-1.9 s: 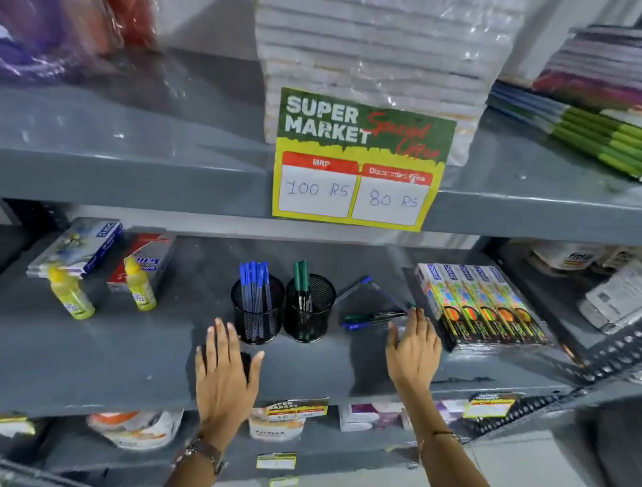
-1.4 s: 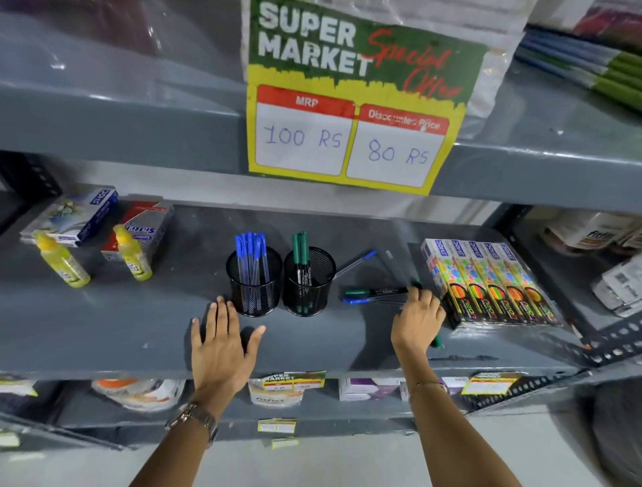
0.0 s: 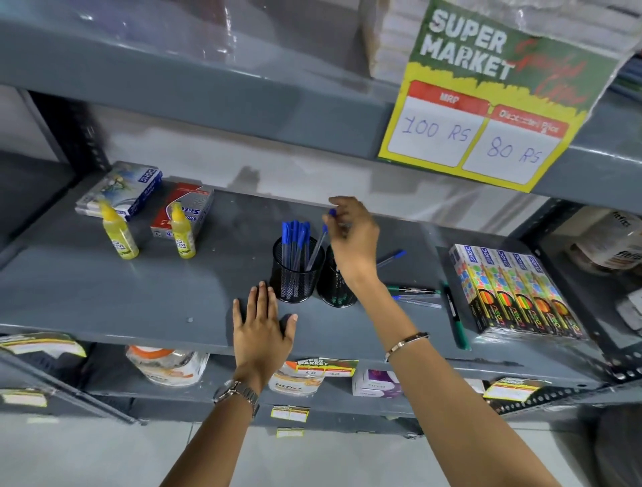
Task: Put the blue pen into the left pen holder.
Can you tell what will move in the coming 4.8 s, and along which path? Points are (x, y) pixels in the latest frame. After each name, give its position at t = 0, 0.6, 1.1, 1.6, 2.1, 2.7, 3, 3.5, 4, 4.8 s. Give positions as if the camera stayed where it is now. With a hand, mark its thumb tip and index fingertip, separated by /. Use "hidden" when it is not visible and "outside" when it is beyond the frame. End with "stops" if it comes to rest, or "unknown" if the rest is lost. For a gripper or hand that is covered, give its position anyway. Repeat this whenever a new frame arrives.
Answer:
blue ballpoint pen: (320, 243) (310, 255) (310, 255) (310, 255) hidden hidden hidden hidden hidden hidden
blue ballpoint pen: (415, 297) (415, 297) (409, 301) (415, 291) (333, 224) (310, 246) hidden hidden hidden hidden
blue ballpoint pen: (418, 302) (418, 302) (418, 302) (418, 302) (418, 302) (418, 302) (418, 302) (402, 301) (395, 302) (310, 250)
right hand: (327, 217)/(328, 204) (336, 237)/(340, 226) (391, 298)/(386, 288) (402, 294)/(394, 276) (345, 202)/(347, 185) (312, 238)/(313, 225) (398, 257)/(400, 245) (379, 299)/(390, 293) (387, 300)/(394, 291) (314, 234)/(318, 232)

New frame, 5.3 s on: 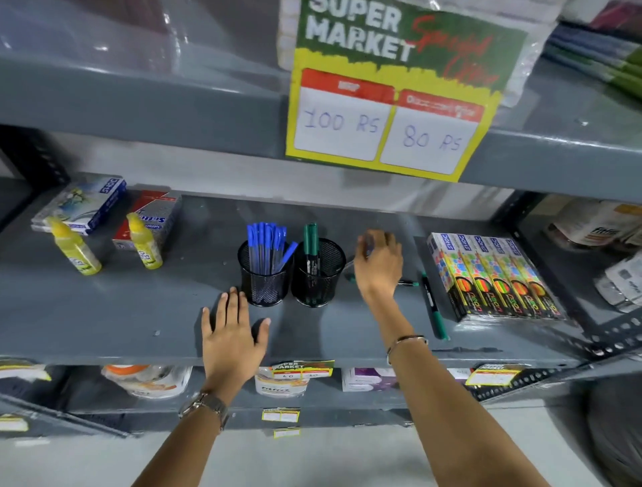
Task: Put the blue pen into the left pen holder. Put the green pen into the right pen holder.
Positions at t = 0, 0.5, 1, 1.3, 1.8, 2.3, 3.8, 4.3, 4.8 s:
blue ballpoint pen: (351, 260) (363, 259) (365, 274) (368, 271) (388, 256) (297, 211) (265, 254) hidden hidden
green and black pen: (391, 282) (391, 282) (391, 282) (391, 282) (391, 282) (391, 282) (391, 282) (395, 299) (392, 253)
right hand: (365, 237)/(369, 235) (360, 262)/(362, 253) (380, 270)/(378, 257) (383, 273)/(383, 268) (386, 249)/(393, 243) (308, 177)/(333, 186) (271, 233)/(276, 224) (373, 311)/(372, 296) (382, 246)/(391, 245)

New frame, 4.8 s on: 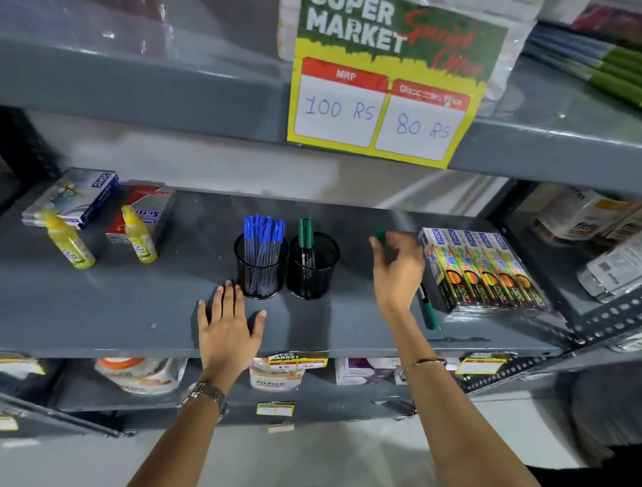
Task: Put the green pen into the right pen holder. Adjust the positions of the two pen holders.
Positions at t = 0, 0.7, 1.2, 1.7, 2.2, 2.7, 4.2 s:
green and black pen: (384, 244) (316, 246) (318, 250) (318, 250) hidden hidden hidden
green and black pen: (424, 300) (424, 300) (424, 300) (413, 294) (358, 233) (319, 246) hidden
black mesh holder with blue pens: (261, 266) (261, 266) (261, 266) (261, 266) (261, 266) (261, 266) (260, 280)
black mesh holder with green pens: (312, 266) (312, 266) (312, 266) (312, 266) (312, 266) (312, 266) (313, 280)
left hand: (261, 310)/(234, 287) (260, 309)/(234, 285) (259, 310)/(234, 292) (262, 311)/(234, 293) (260, 310)/(234, 288) (259, 308)/(234, 283) (275, 289)/(246, 250)
right hand: (375, 238)/(384, 238) (316, 230)/(321, 234) (377, 256)/(388, 253) (413, 313)/(418, 306) (371, 202)/(381, 193) (312, 223)/(323, 222) (297, 286)/(331, 259)

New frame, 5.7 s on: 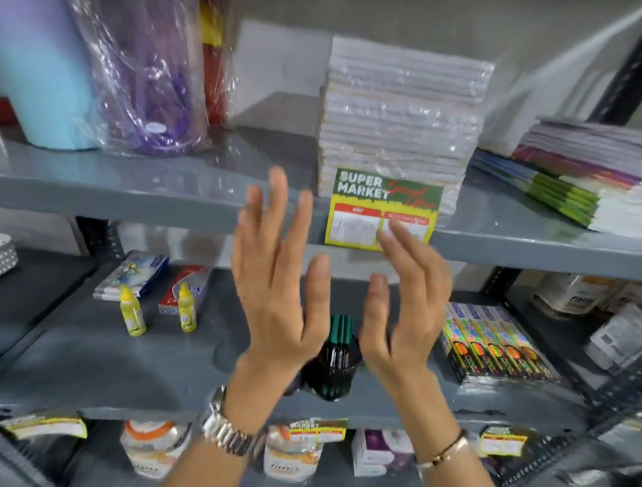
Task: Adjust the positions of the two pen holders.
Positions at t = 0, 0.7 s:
left hand: (315, 247)/(300, 185) outside
right hand: (382, 270)/(387, 229) (440, 20)/outside

